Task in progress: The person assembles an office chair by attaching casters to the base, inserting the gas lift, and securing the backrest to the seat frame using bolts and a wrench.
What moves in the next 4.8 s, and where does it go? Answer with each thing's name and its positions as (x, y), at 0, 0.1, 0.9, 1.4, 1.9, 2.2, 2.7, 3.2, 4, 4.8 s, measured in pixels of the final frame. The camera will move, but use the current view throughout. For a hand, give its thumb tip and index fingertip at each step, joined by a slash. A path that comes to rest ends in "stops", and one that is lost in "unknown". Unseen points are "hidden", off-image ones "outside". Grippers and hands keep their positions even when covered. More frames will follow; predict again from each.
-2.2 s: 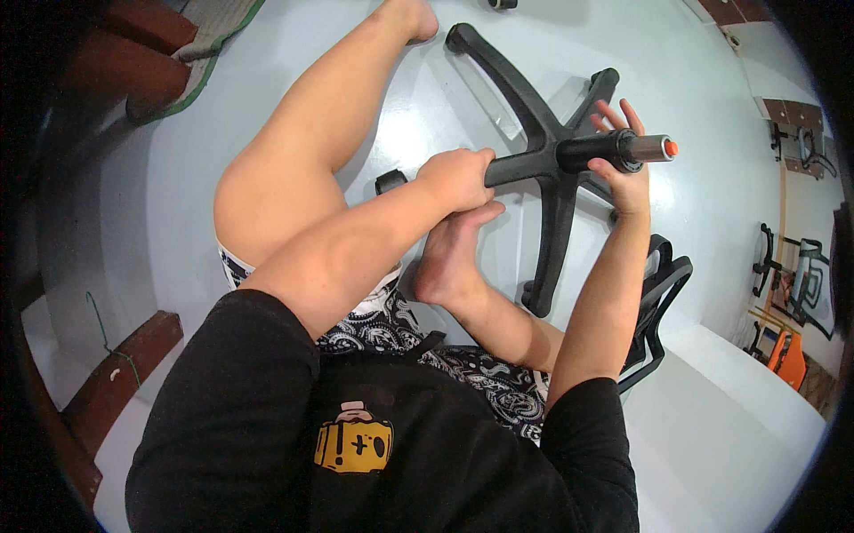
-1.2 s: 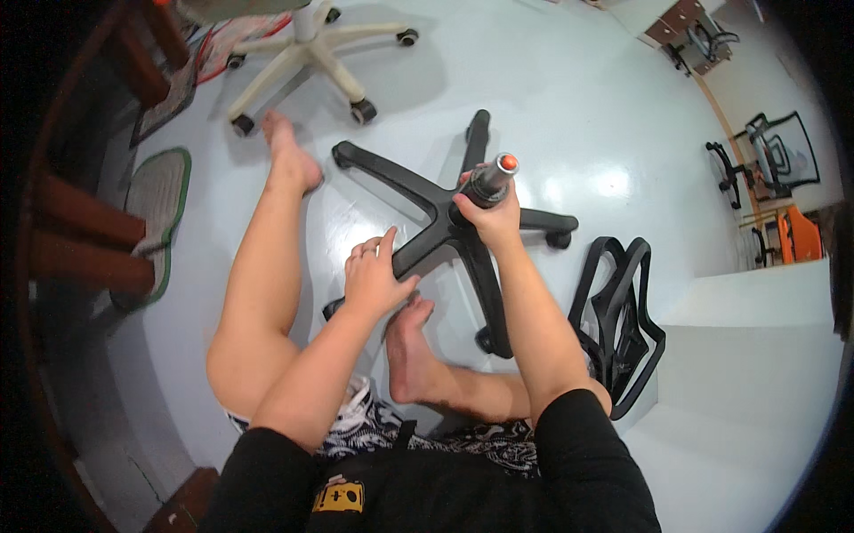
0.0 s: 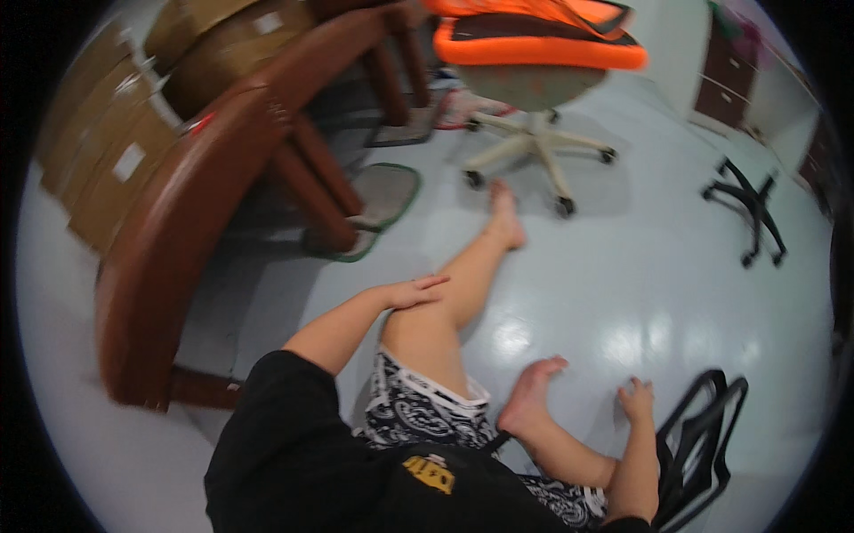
black loop armrest frame: (707, 446) (707, 446) (700, 459) (719, 440) (733, 422) stops
black loop armrest frame: (683, 420) (683, 420) (683, 420) (709, 430) (718, 418) (718, 411) stops
round black seat mechanism with lever: hidden hidden (719, 447) (719, 447) (719, 447) (719, 447) (719, 447) (719, 447) (719, 447) (730, 464)
orange mesh chair backrest: (540, 13) (540, 13) (540, 13) (540, 13) (540, 13) (540, 13) (540, 13) (540, 13) (573, 11) (691, 335)
left hand: (440, 292)/(440, 275) (425, 293)/(421, 303) (443, 287)/(434, 256) (447, 286)/(437, 253) (441, 284)/(431, 250) (442, 269)/(430, 245) (479, 181)/(474, 158) (553, 63)/(537, 45) (521, 104)/(518, 107) (605, 381)/(620, 364)
right hand: (618, 392)/(633, 379) (621, 395)/(636, 382) (638, 497)/(681, 475) (676, 479)/(700, 447) (696, 465)/(717, 445) (636, 494)/(646, 482) (645, 498)/(648, 494) (633, 512)/(644, 504) (630, 528)/(637, 523) (719, 470)/(728, 469)

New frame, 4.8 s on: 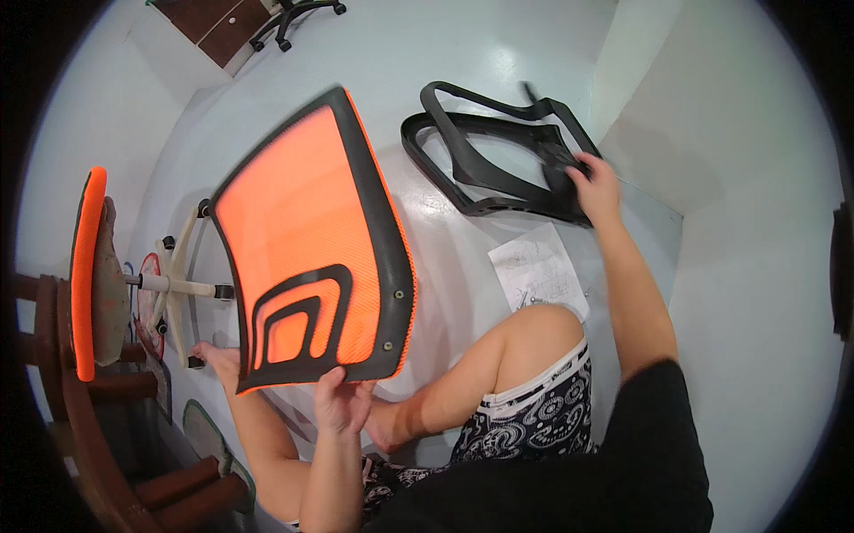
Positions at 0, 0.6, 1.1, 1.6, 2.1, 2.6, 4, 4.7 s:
black loop armrest frame: (500, 144) (500, 144) (511, 143) (508, 136) (358, 129) (208, 299) (230, 357) (256, 401)
round black seat mechanism with lever: (563, 167) (633, 287) (622, 304) stops
orange mesh chair backrest: (314, 247) (334, 273) (326, 275) (326, 275) (326, 275) (326, 275) (331, 280) (326, 290)
left hand: (336, 372)/(334, 336) (386, 343)/(387, 323) (344, 372)/(349, 359) (286, 374)/(275, 363) (254, 325)/(291, 291) (204, 317)/(196, 298) (199, 454)/(205, 423) (214, 426)/(218, 414)
right hand: (571, 174)/(577, 160) (635, 291)/(646, 283) (601, 170)/(624, 170) (595, 161)/(605, 150) (550, 240)/(584, 211) (390, 370)/(384, 330) (412, 279)/(418, 263) (353, 364)/(329, 358)

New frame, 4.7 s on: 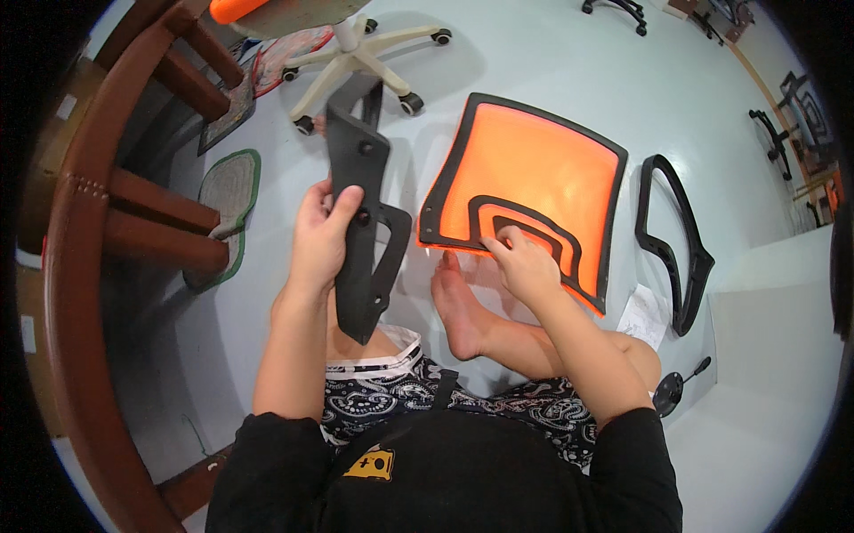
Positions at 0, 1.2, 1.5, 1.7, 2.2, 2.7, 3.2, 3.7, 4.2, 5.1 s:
black loop armrest frame: (360, 207) (381, 274) (380, 283) (384, 283) (388, 287) (376, 290) (397, 263) (492, 461) (412, 447) (428, 518)
orange mesh chair backrest: (527, 193) (503, 191) (486, 204) (481, 194) (488, 184) (517, 167) (631, 339) (627, 461) (583, 464) (579, 481)
left hand: (350, 185)/(349, 181) (382, 249)/(389, 256) (377, 259)/(381, 260) (379, 261)/(380, 261) (384, 266)/(377, 260) (372, 267)/(360, 244) (382, 316)/(396, 163) (397, 498)/(549, 292) (377, 510)/(463, 388) outside/(414, 513)
right hand: (498, 263)/(485, 240) (479, 331)/(464, 302) (473, 326)/(461, 294) (476, 238)/(483, 213) (507, 231)/(521, 225) (538, 262)/(554, 254) (571, 413)/(562, 410) (531, 496)/(543, 479) (538, 494)/(719, 364) (520, 516)/(649, 484)

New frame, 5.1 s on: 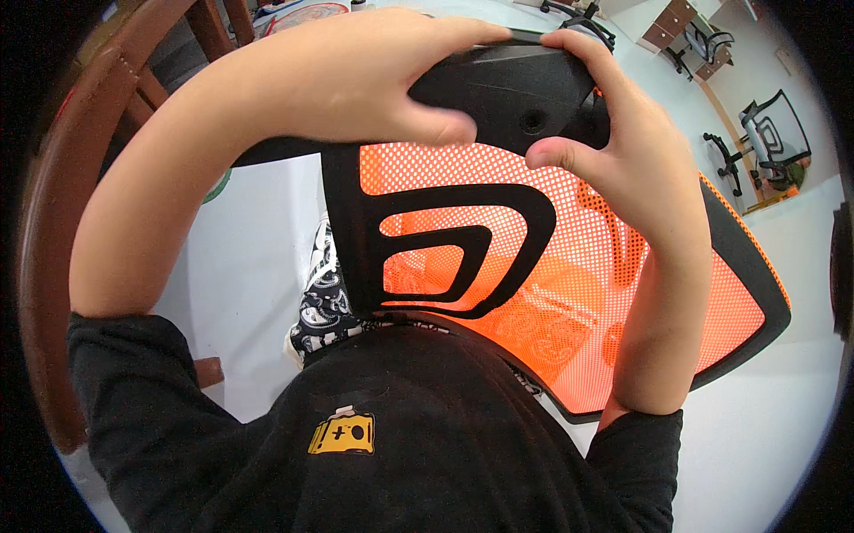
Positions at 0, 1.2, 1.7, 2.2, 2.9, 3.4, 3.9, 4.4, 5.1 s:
black loop armrest frame: (487, 100) (421, 87) (419, 77) (434, 67) (413, 89) (396, 88) (396, 82) (397, 78) (402, 77)
orange mesh chair backrest: (560, 260) (535, 249) (528, 240) (531, 242) (528, 241) (520, 243) (523, 238) (525, 236) (523, 231)
left hand: (464, 132)/(495, 51) (338, 152)/(342, 72) (353, 150)/(355, 62) (384, 128)/(354, 75) (334, 155)/(337, 65) (324, 163)/(326, 71) (326, 160)/(326, 73) (326, 157)/(325, 74) (327, 149)/(327, 72)
right hand: (529, 159)/(556, 45) (496, 144)/(530, 12) (503, 132)/(543, 16) (522, 101)/(564, 11) (486, 153)/(543, 21) (478, 149)/(530, 17) (475, 141)/(529, 6) (482, 118)/(569, 84) (464, 107)/(523, 59)

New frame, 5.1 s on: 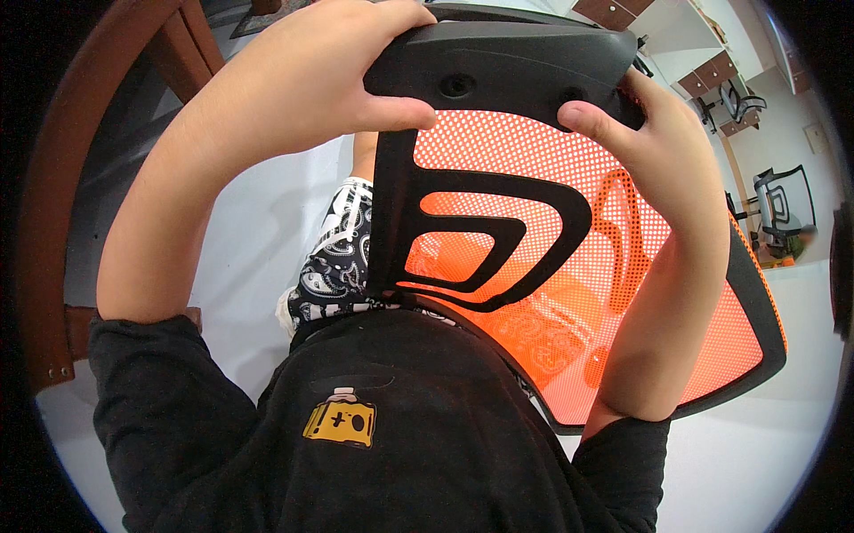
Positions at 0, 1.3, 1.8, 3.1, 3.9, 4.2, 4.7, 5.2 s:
left hand: (403, 114)/(426, 35) (435, 114)/(446, 30) (451, 134)/(426, 57) (441, 141)/(418, 64) (453, 140)/(426, 57) (454, 142)/(425, 60) (445, 140)/(417, 68) (437, 132)/(412, 71)
right hand: (554, 117)/(605, 87) (555, 130)/(616, 94) (553, 133)/(617, 94) (543, 140)/(616, 97) (548, 137)/(619, 102) (549, 124)/(614, 102) (546, 124)/(612, 95) (535, 127)/(605, 98)

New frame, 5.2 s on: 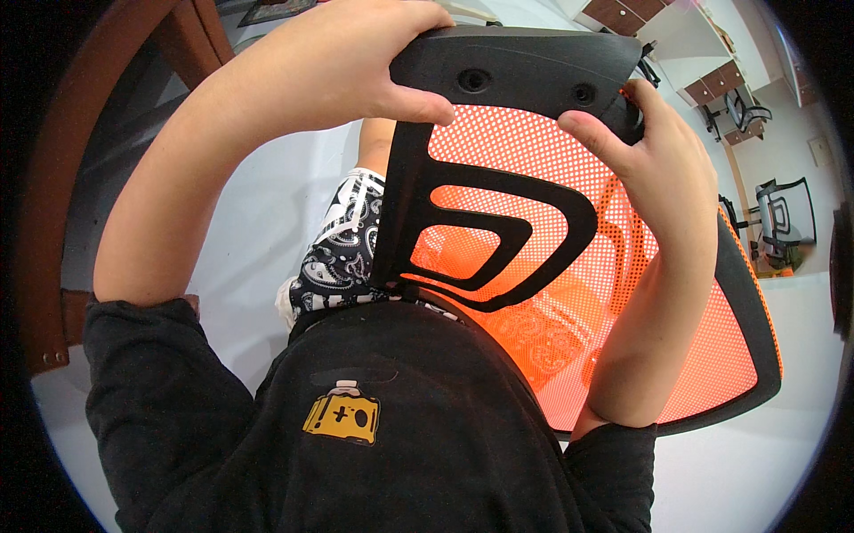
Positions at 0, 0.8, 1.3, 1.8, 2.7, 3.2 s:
black loop armrest frame: (514, 67) (527, 69) (533, 68) (543, 67) outside outside
orange mesh chair backrest: (580, 247) (585, 249) (586, 243) (592, 252) (545, 236) (507, 189)
left hand: (461, 123)/(433, 61) (457, 122)/(440, 48) (474, 124)/(446, 50) (462, 106)/(464, 31) (317, 37)/outside (306, 33)/outside
right hand: (555, 125)/(623, 101) (568, 128)/(630, 101) (602, 137)/(646, 91) (806, 421)/(825, 361) (609, 345)/(609, 343) (573, 326)/(572, 322)

